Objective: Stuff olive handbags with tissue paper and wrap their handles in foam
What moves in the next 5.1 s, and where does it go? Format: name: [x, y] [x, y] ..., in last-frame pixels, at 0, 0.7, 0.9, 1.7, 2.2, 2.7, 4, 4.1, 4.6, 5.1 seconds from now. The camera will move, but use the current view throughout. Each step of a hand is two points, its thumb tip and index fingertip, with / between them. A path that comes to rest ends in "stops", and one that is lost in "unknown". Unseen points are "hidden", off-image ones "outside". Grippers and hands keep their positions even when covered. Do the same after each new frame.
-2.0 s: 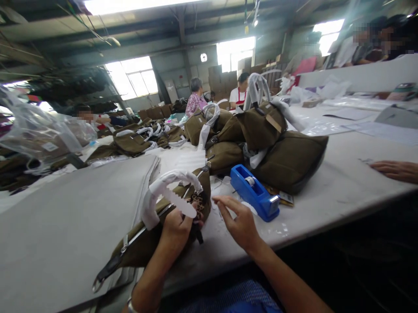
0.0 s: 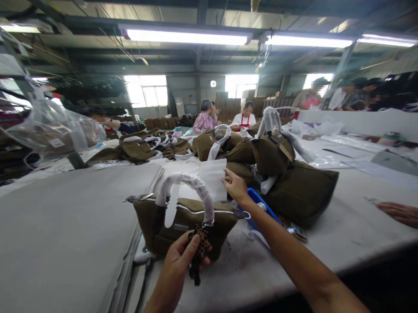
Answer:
leopard-print bag charm: [199, 245] [206, 242] [200, 236] [211, 255] [213, 258] [212, 257] [207, 248] [208, 243] hidden hidden
white wrapping sheet: [209, 179] [248, 283] [235, 277] [221, 278] [213, 274] [207, 276] [206, 279] [207, 270] [205, 249] [202, 251]
left hand: [202, 235]/[207, 240] [205, 230]/[209, 232] [205, 234]/[206, 227] [215, 247]/[214, 251] [214, 248]/[219, 263] [178, 252]/[187, 250] [206, 257]/[205, 242] [206, 260]/[201, 237] unknown
right hand: [222, 180]/[224, 168] [263, 273]/[262, 264] [245, 280]/[242, 261] [225, 251]/[216, 246] [215, 244]/[213, 234] [216, 241]/[212, 230] [211, 256]/[214, 249] [207, 256]/[211, 248] [205, 247]/[209, 248] [203, 244]/[207, 251]

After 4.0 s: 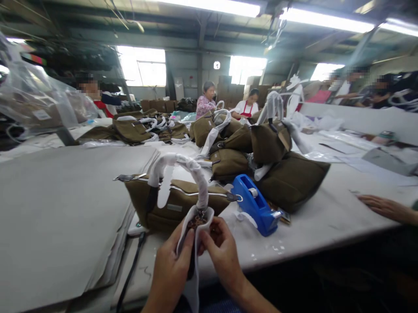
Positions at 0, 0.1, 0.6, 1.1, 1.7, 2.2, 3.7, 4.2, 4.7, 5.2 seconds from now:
white wrapping sheet: [193, 248] [193, 242] [190, 224] [188, 225] [193, 225] [191, 222] [187, 252] [187, 254] [187, 254] [187, 258]
piece of clear tape: hidden hidden hidden hidden hidden hidden hidden [279, 213] [280, 218] [241, 246]
right hand: [200, 230]/[203, 225] [196, 231]/[200, 225] [194, 223]/[199, 224] [192, 220]/[196, 227] [193, 221]/[199, 233] [195, 224]/[197, 234] [266, 202]/[266, 209] [287, 207]/[285, 208] [284, 223]/[282, 225] [245, 242]/[243, 248]

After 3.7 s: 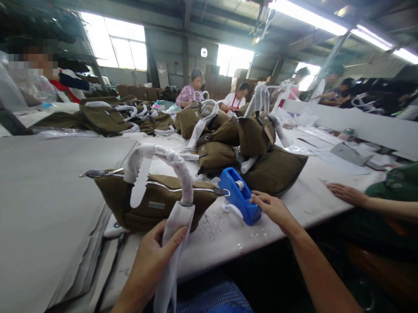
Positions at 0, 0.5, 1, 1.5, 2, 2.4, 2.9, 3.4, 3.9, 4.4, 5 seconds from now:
white wrapping sheet: [173, 252] [172, 254] [173, 254] [172, 258] [172, 259] [175, 256] [178, 257] [179, 252] [174, 263] [175, 257] [175, 252]
piece of clear tape: hidden [265, 204] [264, 208] [229, 240] [185, 216] [196, 217] hidden hidden hidden hidden hidden
left hand: [187, 228]/[185, 225] [187, 229]/[185, 227] [187, 230]/[184, 228] [187, 231]/[185, 229] [187, 230]/[186, 225] [188, 229]/[186, 230] [189, 227]/[188, 225] [193, 224]/[188, 227] [180, 232]/[185, 234] [179, 263]/[178, 261] [182, 259]/[178, 257]
right hand: [253, 195]/[252, 201] [272, 199]/[270, 200] [268, 213]/[266, 214] [233, 236]/[231, 242] [185, 214]/[195, 227] [198, 214]/[203, 233] [197, 225]/[191, 216] [179, 283]/[176, 276] [176, 280]/[176, 300] [240, 215]/[236, 209] [267, 194]/[263, 195]

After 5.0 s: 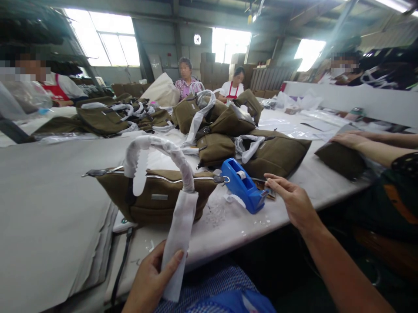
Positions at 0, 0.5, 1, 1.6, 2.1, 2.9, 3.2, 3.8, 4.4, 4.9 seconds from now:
white wrapping sheet: [179, 243] [180, 246] [181, 243] [181, 246] [180, 246] [179, 249] [180, 249] [181, 249] [183, 253] [188, 245]
piece of clear tape: [259, 180] [265, 205] [180, 250] [188, 246] hidden hidden hidden hidden hidden hidden
left hand: [185, 250]/[183, 248] [185, 249]/[183, 245] [185, 254]/[183, 241] [183, 256]/[183, 244] [183, 255]/[175, 233] [184, 256]/[176, 233] [184, 257]/[175, 233] [184, 257]/[176, 234] [190, 262]/[183, 236] [193, 253]/[179, 228]
right hand: [267, 182]/[263, 184] [265, 204]/[264, 210] [181, 250]/[184, 262] [187, 242]/[195, 251] [195, 249]/[193, 225] [192, 251]/[181, 247] [196, 250]/[186, 250] [196, 252]/[185, 255] [194, 250]/[182, 243] [189, 248]/[185, 229]

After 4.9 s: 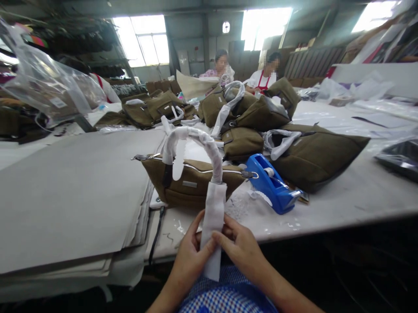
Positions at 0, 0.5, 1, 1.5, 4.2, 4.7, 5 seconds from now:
olive handbag with wrapped handles: [191, 182] [192, 181] [205, 171] [207, 179] [204, 175] stops
white wrapping sheet: [213, 228] [224, 209] [241, 191] stops
paper hang tag with string: hidden hidden hidden hidden [299, 186] [301, 185] [327, 169]
left hand: [219, 235]/[204, 212] [157, 188]/[152, 177] [172, 183]/[157, 173] [178, 188]/[165, 176] unknown
right hand: [214, 230]/[210, 214] [228, 198]/[237, 181] [244, 170]/[248, 161] [253, 185]/[258, 169] [312, 192]/[307, 191] [320, 192]/[311, 189] [349, 178]/[343, 174]

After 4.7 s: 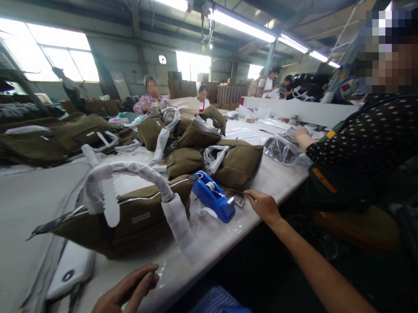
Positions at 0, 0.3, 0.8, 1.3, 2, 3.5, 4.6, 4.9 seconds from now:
olive handbag with wrapped handles: [129, 217] [129, 217] [129, 217] [129, 217] [136, 222] [123, 228] stops
paper hang tag with string: [236, 192] [245, 176] [212, 214] [196, 230] [147, 262] [143, 252] [121, 247] [125, 243]
right hand: [248, 194]/[243, 193] [258, 180]/[254, 177] [236, 211]/[230, 211] [204, 245]/[195, 234] [139, 235]/[147, 232] [140, 231]/[145, 220] [137, 219]/[135, 217] [132, 214]/[136, 215]

